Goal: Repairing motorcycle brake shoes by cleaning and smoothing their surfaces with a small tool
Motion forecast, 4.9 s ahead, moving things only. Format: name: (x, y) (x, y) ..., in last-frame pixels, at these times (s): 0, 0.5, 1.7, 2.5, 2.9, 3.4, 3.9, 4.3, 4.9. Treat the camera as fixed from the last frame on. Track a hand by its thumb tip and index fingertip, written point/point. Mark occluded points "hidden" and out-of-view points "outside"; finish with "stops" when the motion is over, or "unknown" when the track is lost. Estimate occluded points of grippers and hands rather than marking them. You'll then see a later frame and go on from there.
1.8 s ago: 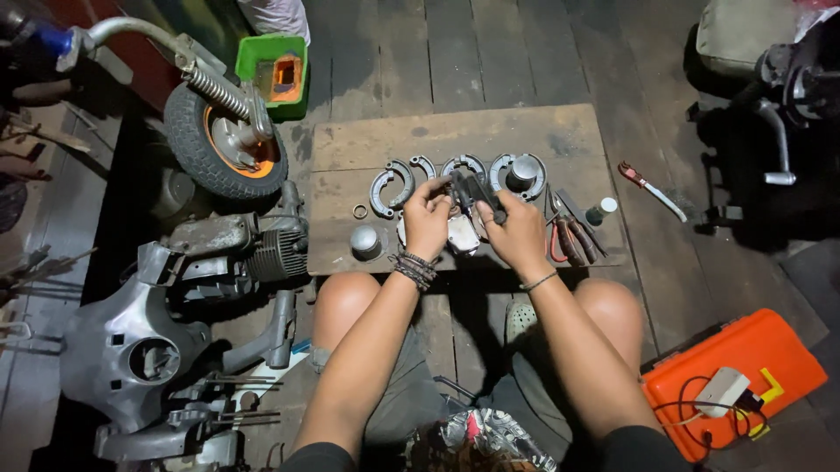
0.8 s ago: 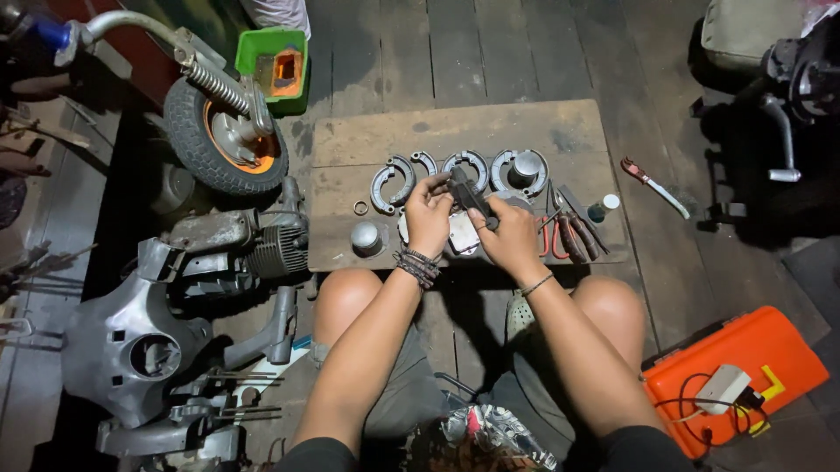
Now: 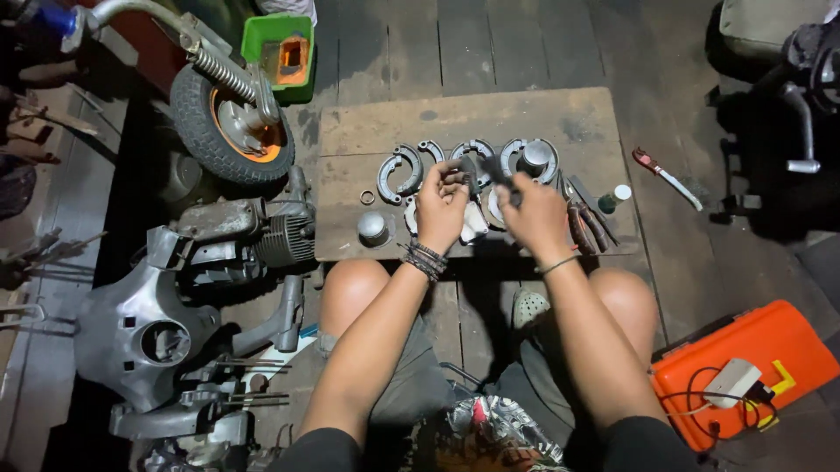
black folded abrasive tool: (499, 176) (501, 172) (478, 189) (483, 184) (487, 188) (511, 173) (515, 190) (539, 187) (563, 183)
curved brake shoe with dark lining: (467, 174) (466, 171) (459, 175) (462, 173) (458, 179) (466, 175) (473, 174) (440, 188) (437, 216)
left hand: (464, 187)/(458, 162) (464, 189)/(459, 163) (460, 195)/(456, 166) (464, 197)/(461, 168) (464, 188)/(461, 178) (460, 167)/(454, 177) (492, 189)/(479, 186) (448, 194)/(446, 183) (492, 234)/(486, 224)
right hand: (498, 193)/(513, 196) (502, 186)/(513, 189) (478, 207)/(493, 205) (485, 199)/(497, 196) (487, 200)/(495, 203) (507, 188)/(511, 193) (510, 204)/(518, 203) (538, 203)/(548, 207) (561, 206)/(567, 194)

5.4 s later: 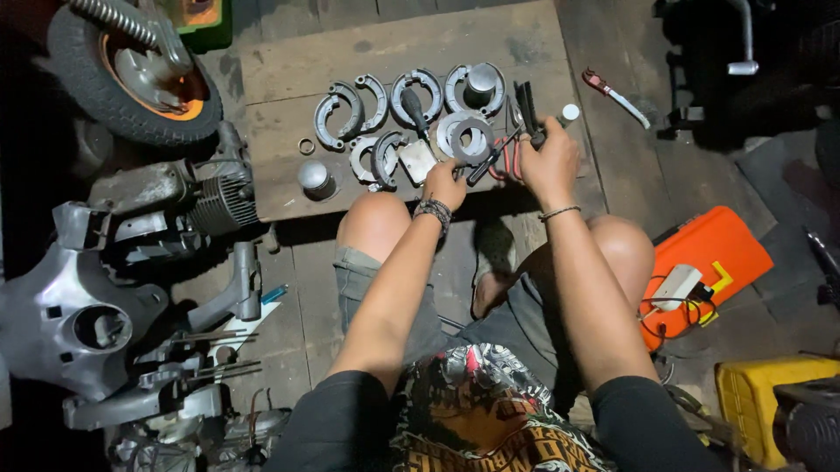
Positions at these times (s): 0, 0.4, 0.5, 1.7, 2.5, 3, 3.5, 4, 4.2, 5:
black folded abrasive tool: (528, 111) (550, 105) (564, 102) (397, 95) (340, 116) (324, 116) (332, 124) (357, 89) (378, 95) (427, 126)
small metal ring: (306, 147) (306, 147) (306, 147) (306, 147) (306, 147) (306, 147) (306, 147) (293, 83) (316, 91) (398, 146)
small metal pin: (458, 172) (477, 169) (489, 168) (321, 129) (299, 181) hidden hidden hidden hidden (287, 193)
left hand: (462, 175)/(461, 164) (486, 175)/(484, 161) (497, 173)/(494, 161) (327, 130)/(317, 130) (293, 185)/(282, 188) (294, 157)/(288, 144) (309, 157)/(305, 143) (289, 91)/(289, 81) (303, 99)/(315, 72) (388, 150)/(391, 134)
right hand: (525, 137)/(532, 129) (546, 132)/(554, 121) (557, 128)/(567, 114) (402, 117)/(405, 107) (347, 135)/(354, 133) (332, 133)/(336, 123) (340, 143)/(343, 131) (362, 110)/(359, 105) (381, 118)/(376, 106) (442, 141)/(445, 135)

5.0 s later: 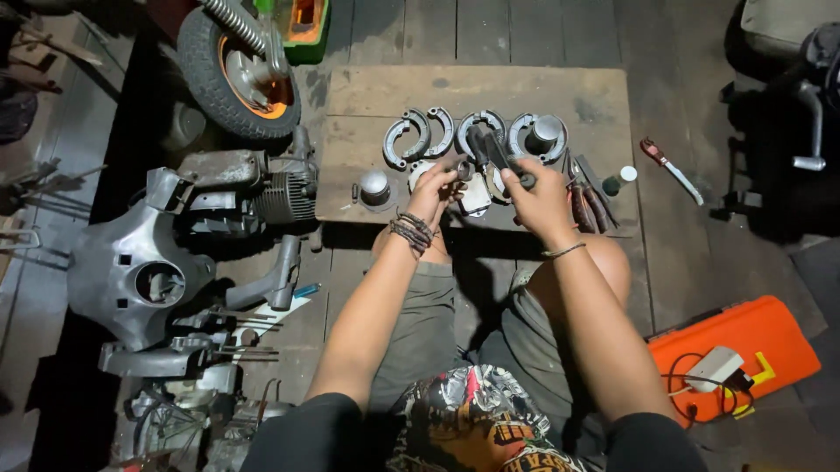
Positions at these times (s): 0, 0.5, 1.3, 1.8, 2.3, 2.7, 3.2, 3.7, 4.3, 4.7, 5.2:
black folded abrasive tool: (496, 156) (487, 159) (424, 151) (430, 150) (442, 149) (432, 146) (436, 153) (459, 158) (461, 155) (485, 152) (551, 140)
small metal ring: (465, 169) (437, 154) hidden hidden hidden hidden hidden hidden hidden hidden (361, 177)
silver piston: (374, 186) (374, 186) (374, 186) (375, 181) (361, 139) (369, 144) (367, 151) stops
flat grey gasket: (379, 198) (379, 198) (379, 198) (379, 198) (379, 198) (379, 198) (379, 198) (379, 198) (379, 198) (408, 173) (483, 138)
left hand: (455, 171)/(460, 158) (443, 165)/(440, 149) (357, 166)/(343, 165) (389, 192)/(376, 167) (379, 148)/(356, 124) (384, 153)/(363, 130) (385, 206)/(384, 180) (386, 209)/(382, 184) (381, 183)/(377, 172) (412, 163)/(400, 158) (458, 103)/(468, 103)
right hand: (508, 172)/(511, 168) (496, 178)/(498, 165) (430, 166)/(440, 167) (433, 166)/(443, 163) (446, 164)/(450, 156) (436, 161)/(448, 161) (437, 169)/(452, 170) (465, 175)/(468, 167) (465, 171)/(470, 162) (490, 167)/(494, 153) (571, 147)/(556, 169)

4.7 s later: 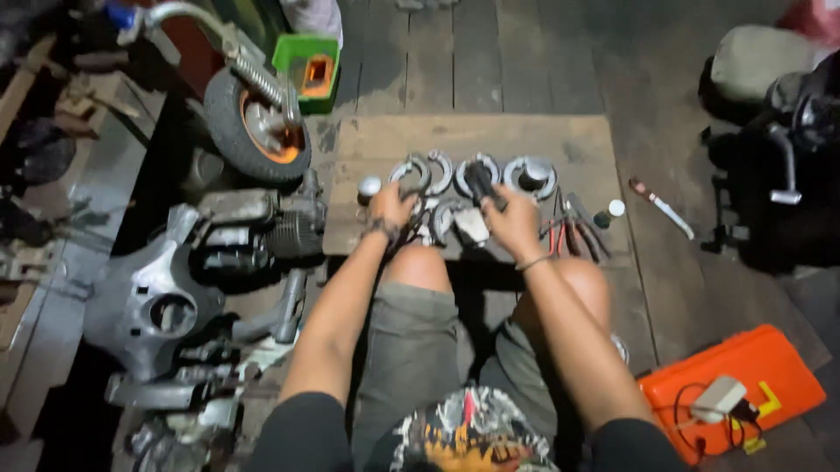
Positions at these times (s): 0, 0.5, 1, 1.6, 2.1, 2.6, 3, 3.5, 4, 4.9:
black folded abrasive tool: (483, 185) (543, 174) (583, 162) (522, 145) (515, 149) (509, 159) (511, 152) (512, 151) (502, 155) (500, 154)
flat grey gasket: (411, 206) (482, 173) (498, 161) (521, 134) (503, 143) (499, 148) (499, 144) stops
left hand: (415, 196)/(404, 192) (457, 142)/(466, 142) (474, 137)/(477, 132) (500, 138)/(505, 148) (497, 159)/(498, 165) (491, 161)/(490, 173) (493, 160)/(488, 172) (493, 163)/(489, 173) (484, 152)/(485, 157) (483, 161)/(484, 166)
right hand: (487, 198)/(491, 186) (562, 180)/(550, 200) (571, 176)/(593, 158) (520, 156)/(525, 170) (512, 160)/(520, 171) (505, 168)/(515, 184) (507, 165)/(516, 182) (507, 161)/(516, 177) (499, 164)/(504, 181) (499, 163)/(503, 176)

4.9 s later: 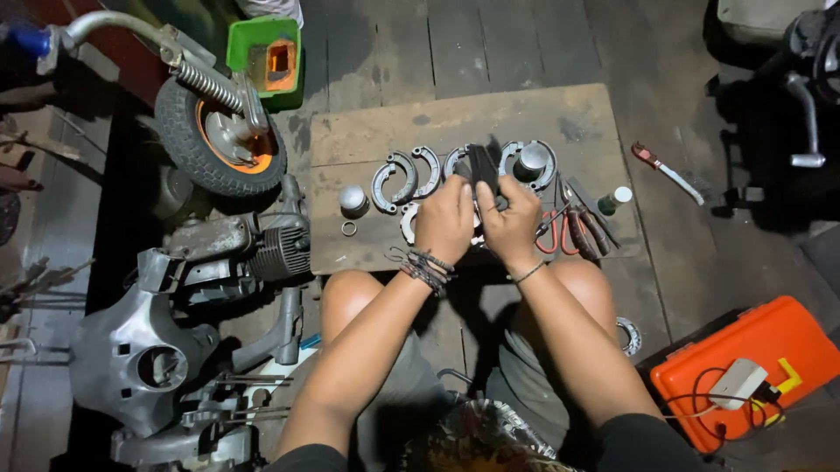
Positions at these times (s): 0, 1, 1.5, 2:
left hand: (466, 187)/(468, 189) (454, 173)/(455, 180) (469, 185)/(468, 194) (459, 181)/(455, 190)

